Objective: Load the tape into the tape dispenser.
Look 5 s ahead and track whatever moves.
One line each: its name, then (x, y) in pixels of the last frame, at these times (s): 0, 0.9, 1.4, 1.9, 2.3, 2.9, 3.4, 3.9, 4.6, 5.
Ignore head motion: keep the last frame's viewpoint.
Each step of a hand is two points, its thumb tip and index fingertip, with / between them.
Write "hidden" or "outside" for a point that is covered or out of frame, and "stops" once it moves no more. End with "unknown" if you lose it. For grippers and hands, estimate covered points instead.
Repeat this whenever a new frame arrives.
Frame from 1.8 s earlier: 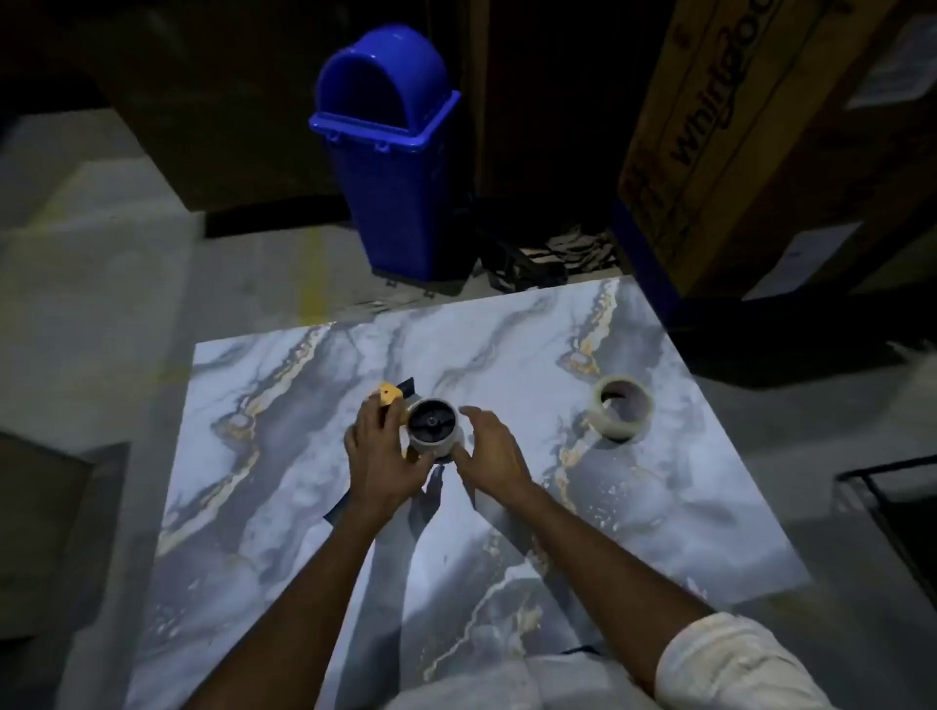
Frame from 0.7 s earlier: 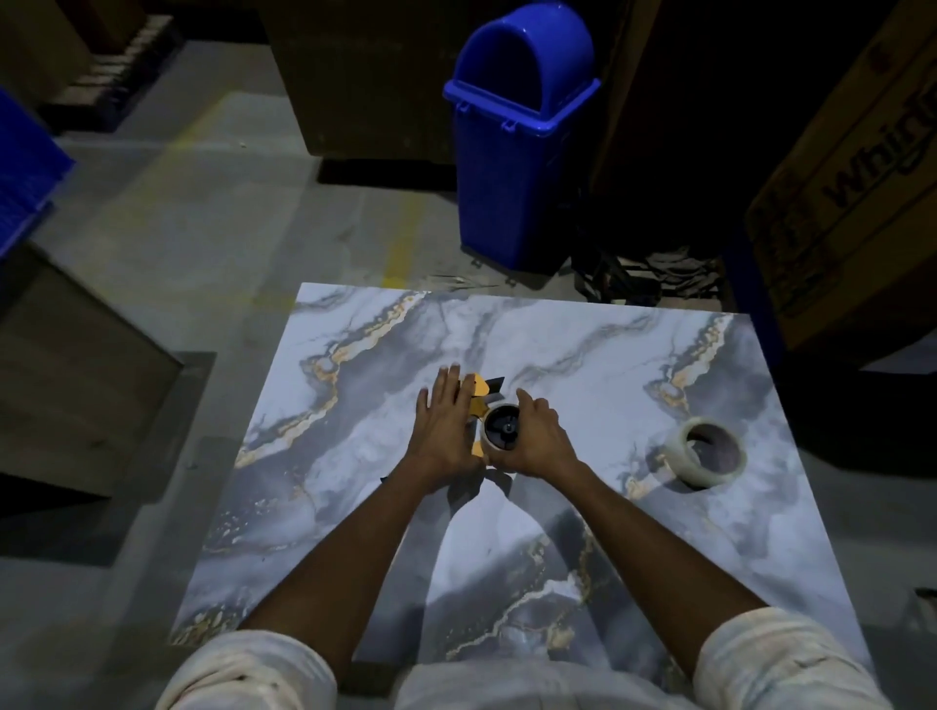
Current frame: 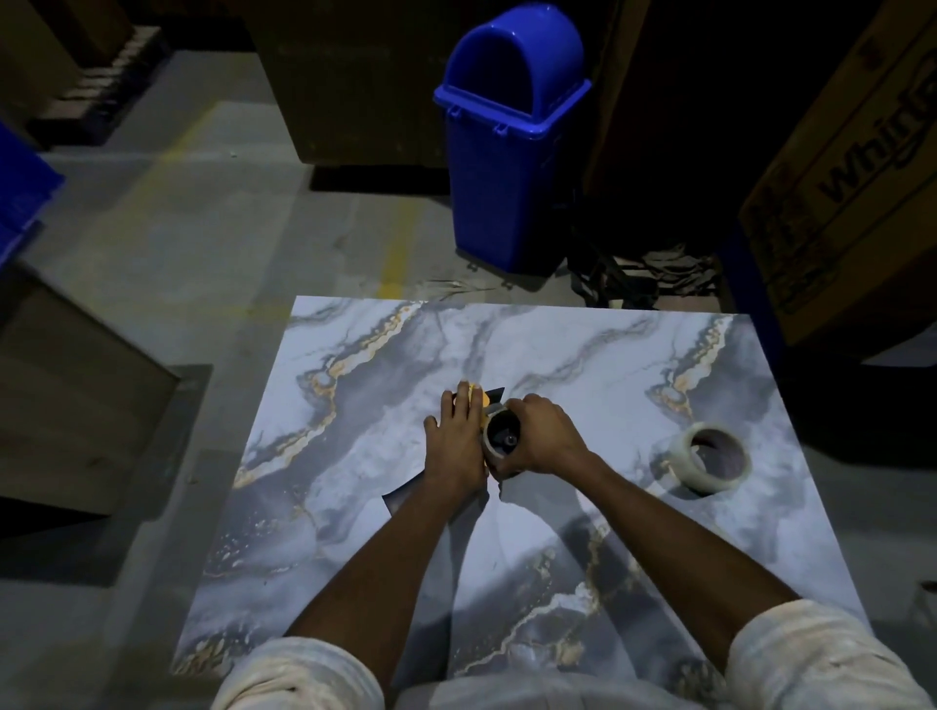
yellow and black tape dispenser: (482, 417) (454, 444) (454, 444) (454, 444) (454, 444) (474, 433) (459, 444) stops
empty cardboard tape core: (504, 432) (621, 488) (744, 563) stops
roll of clear tape: (710, 458) (710, 458) (710, 458) (710, 458) (710, 458) (709, 453) (691, 447) (557, 422) (534, 439) (531, 454)
left hand: (489, 471)/(473, 394) (549, 492)/(540, 452) (655, 565)/(636, 527) (657, 579)/(639, 554) (577, 508)/(555, 473) (505, 465)/(471, 420) (546, 446)/(513, 407) (542, 401)/(551, 431) (523, 446)/(531, 441) (500, 460)/(520, 449)
right hand: (494, 470)/(510, 426) (604, 515)/(644, 466) (726, 584)/(755, 546) (706, 591)/(772, 546) (645, 547)/(669, 507) (677, 477)/(708, 458) (673, 463)/(677, 466) (574, 455)/(576, 433) (578, 423)/(560, 436) (518, 501)/(553, 411)

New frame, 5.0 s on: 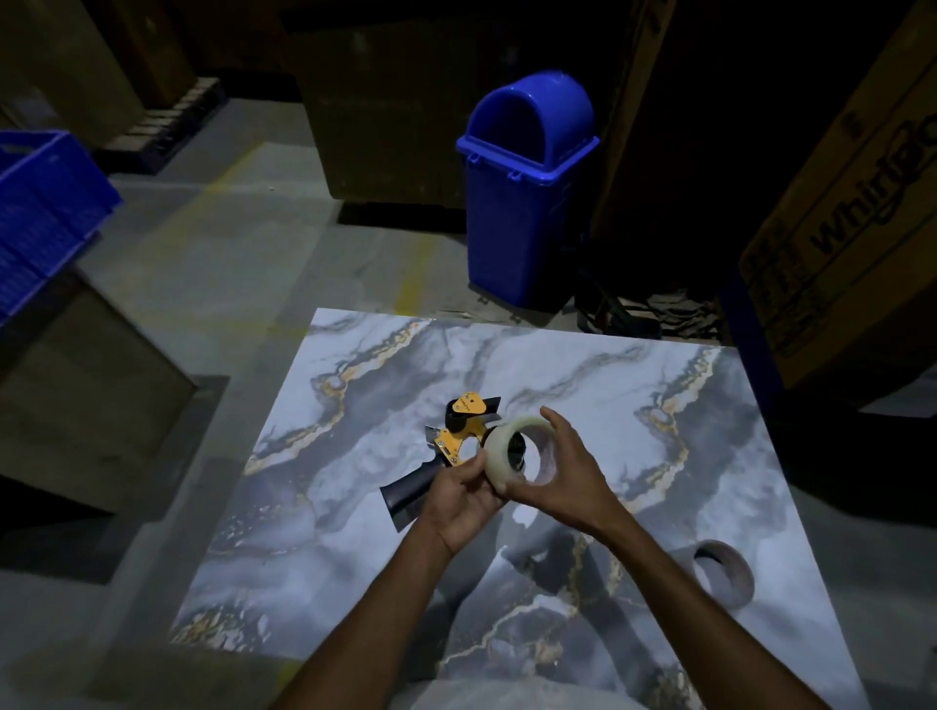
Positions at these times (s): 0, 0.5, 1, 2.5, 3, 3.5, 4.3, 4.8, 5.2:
roll of clear tape: (520, 455) (520, 452) (516, 439) (513, 450) (510, 425) (499, 442) (508, 449) stops
left hand: (489, 454)/(509, 448) (484, 421)/(500, 429) (497, 448)/(498, 423) (501, 425)/(497, 415) (483, 401)/(495, 414) (482, 437)/(487, 433) (490, 441)/(493, 424) (499, 459)/(495, 431) (493, 445)/(487, 431)
right hand: (502, 487)/(540, 411) (517, 499)/(529, 416) (519, 470)/(547, 399) (538, 411)/(521, 415) (530, 437)/(517, 443) (500, 458)/(536, 440) (501, 489)/(530, 427) (494, 486)/(531, 418) (501, 487)/(527, 410)

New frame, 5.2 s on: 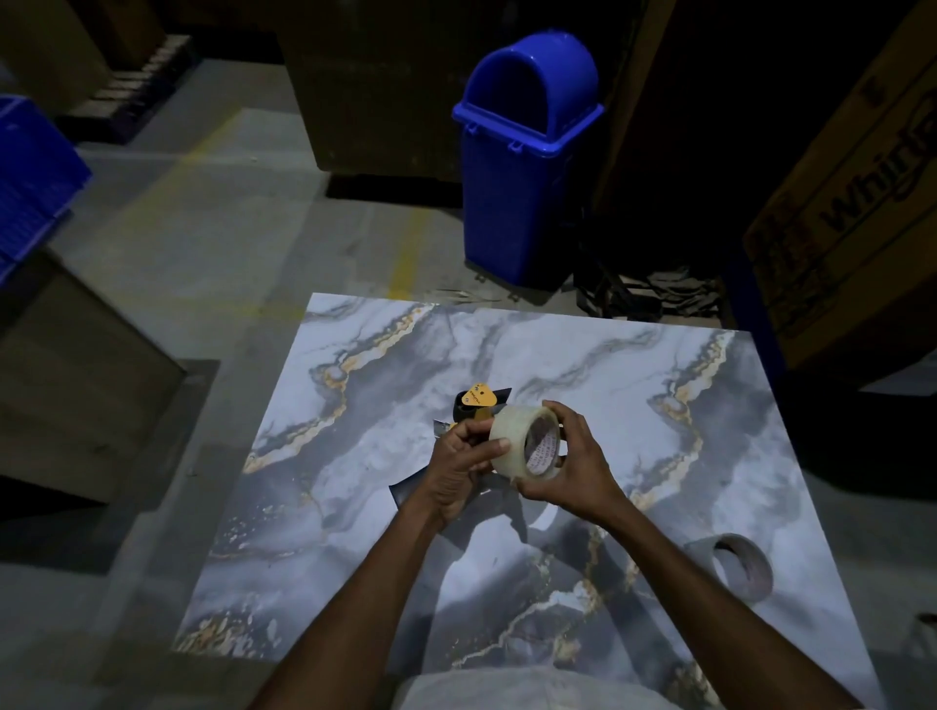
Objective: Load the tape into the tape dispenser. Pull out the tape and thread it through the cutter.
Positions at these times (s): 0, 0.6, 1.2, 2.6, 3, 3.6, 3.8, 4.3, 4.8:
yellow and black tape dispenser: (461, 419) (461, 419) (461, 419) (462, 436) (459, 436) (461, 436) (460, 436) (460, 438) (476, 451)
roll of clear tape: (526, 444) (529, 456) (538, 453) (511, 435) (508, 434) (505, 435) (504, 443) (507, 446) (523, 459)
left hand: (511, 444)/(503, 428) (510, 456)/(517, 418) (508, 452)/(507, 444) (483, 462)/(455, 429) (479, 469)/(453, 432) (477, 471)/(454, 440) (477, 473)/(453, 442) (480, 479)/(451, 447) (488, 467)/(469, 493)
right hand: (519, 487)/(544, 406) (530, 501)/(538, 416) (538, 499)/(548, 412) (503, 476)/(519, 403) (499, 472)/(519, 399) (490, 467)/(523, 417) (501, 482)/(509, 413) (502, 488)/(501, 413) (506, 495)/(532, 427)

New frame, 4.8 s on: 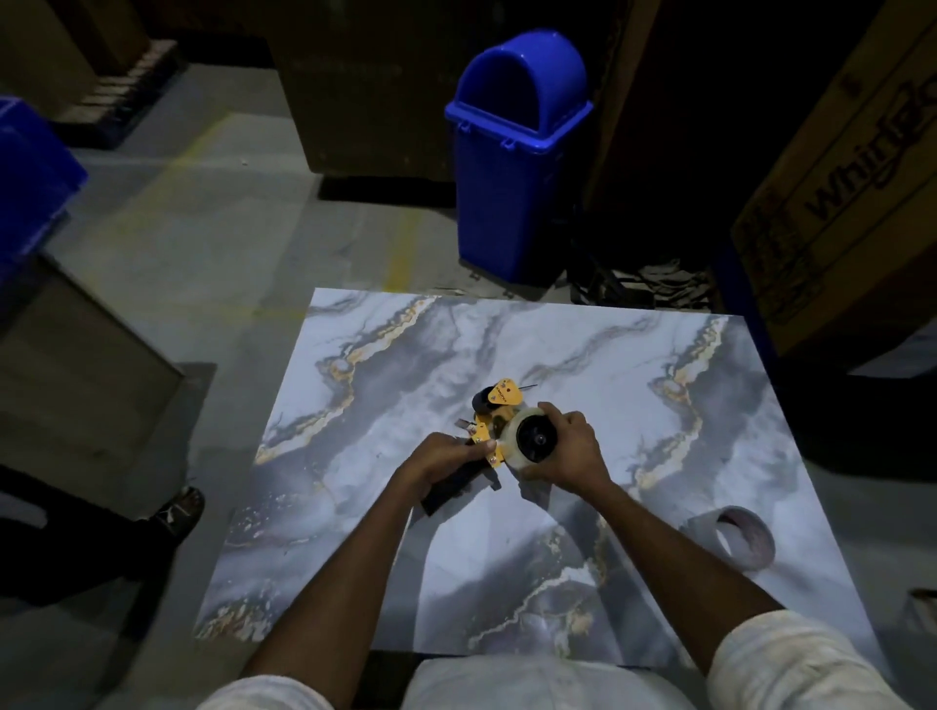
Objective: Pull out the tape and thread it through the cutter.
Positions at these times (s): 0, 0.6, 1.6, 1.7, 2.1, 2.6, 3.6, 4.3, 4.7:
yellow and black tape dispenser: (488, 430) (525, 432) (550, 424) (550, 425) (565, 421) (575, 426) (579, 425) (581, 432) (575, 438)
roll of clear tape: (531, 439) (553, 437) (566, 425) (565, 425) (575, 422) (581, 425) (582, 424) (584, 430) (577, 438)
left hand: (499, 446)/(481, 473) (515, 482)/(494, 474) (543, 476)/(529, 474) (544, 474)/(531, 471) (556, 465)/(546, 459) (560, 467)/(549, 459) (558, 473)/(555, 451) (558, 479)/(549, 454) (551, 489)/(545, 457)
right hand: (517, 474)/(539, 409) (539, 460)/(556, 410) (561, 429)/(561, 420) (562, 441)/(560, 424) (579, 434)/(596, 438) (597, 433)/(607, 441) (611, 442)/(606, 443) (631, 483)/(618, 468) (617, 467)/(606, 457)

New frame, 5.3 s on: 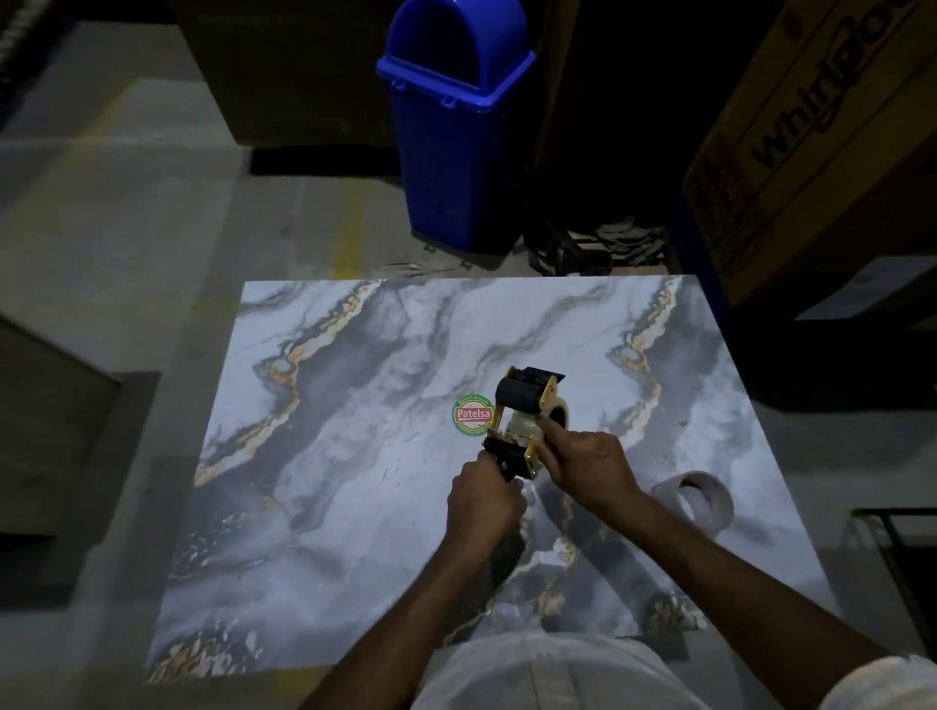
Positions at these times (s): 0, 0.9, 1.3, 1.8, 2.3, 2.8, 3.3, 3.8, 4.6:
yellow and black tape dispenser: (517, 429) (524, 425) (533, 424) (529, 423) (514, 416) (515, 412) (508, 408) (509, 401) (515, 407)
left hand: (518, 478)/(505, 464) (513, 477)/(498, 455) (515, 482)/(493, 442) (503, 479)/(482, 428) (493, 471)/(474, 422) (496, 466)/(471, 413) (490, 464)/(469, 415) (485, 463)/(466, 408) (491, 408)/(502, 441)
right hand: (542, 447)/(544, 424) (540, 432)/(543, 436) (551, 424)/(553, 445) (554, 423)/(549, 440) (537, 418)/(540, 417) (540, 402)/(540, 410) (530, 410)/(528, 418) (535, 379)/(538, 394) (576, 322)/(568, 340)

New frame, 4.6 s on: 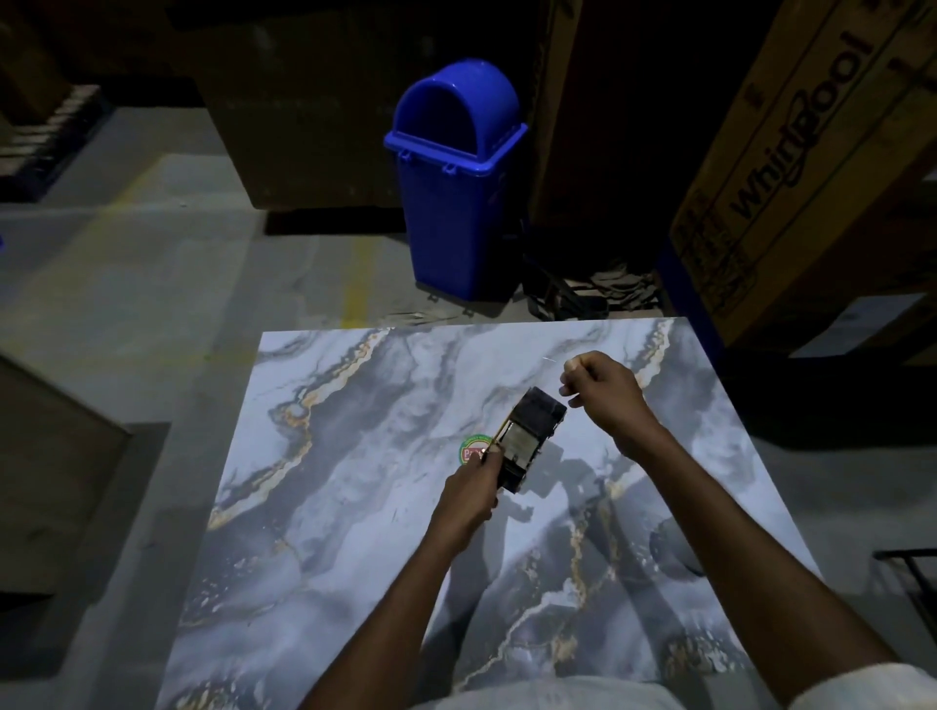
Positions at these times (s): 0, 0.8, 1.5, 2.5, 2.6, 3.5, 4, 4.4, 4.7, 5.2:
yellow and black tape dispenser: (520, 444) (516, 447) (509, 449) (499, 458) (499, 457) (488, 480) (539, 484) (618, 539) (665, 576) (721, 685)
roll of clear tape: hidden hidden hidden hidden hidden (524, 474) (584, 467) (658, 521) (703, 543) (752, 607)
left hand: (496, 444)/(508, 477) (486, 450)/(494, 461) (481, 450)/(491, 459) (497, 450)/(501, 505) (500, 451)/(501, 507) (493, 473)/(488, 537) (513, 458)/(553, 521) (601, 546)/(604, 604) (631, 609)/(619, 665) (619, 567)/(605, 607)
right hand: (572, 361)/(566, 378) (575, 367)/(580, 392) (561, 381)/(561, 390) (537, 404)/(539, 415) (537, 403)/(539, 415) (566, 415)/(564, 431) (537, 503)/(529, 537) (591, 582)/(565, 566) (664, 642)/(624, 621) outside

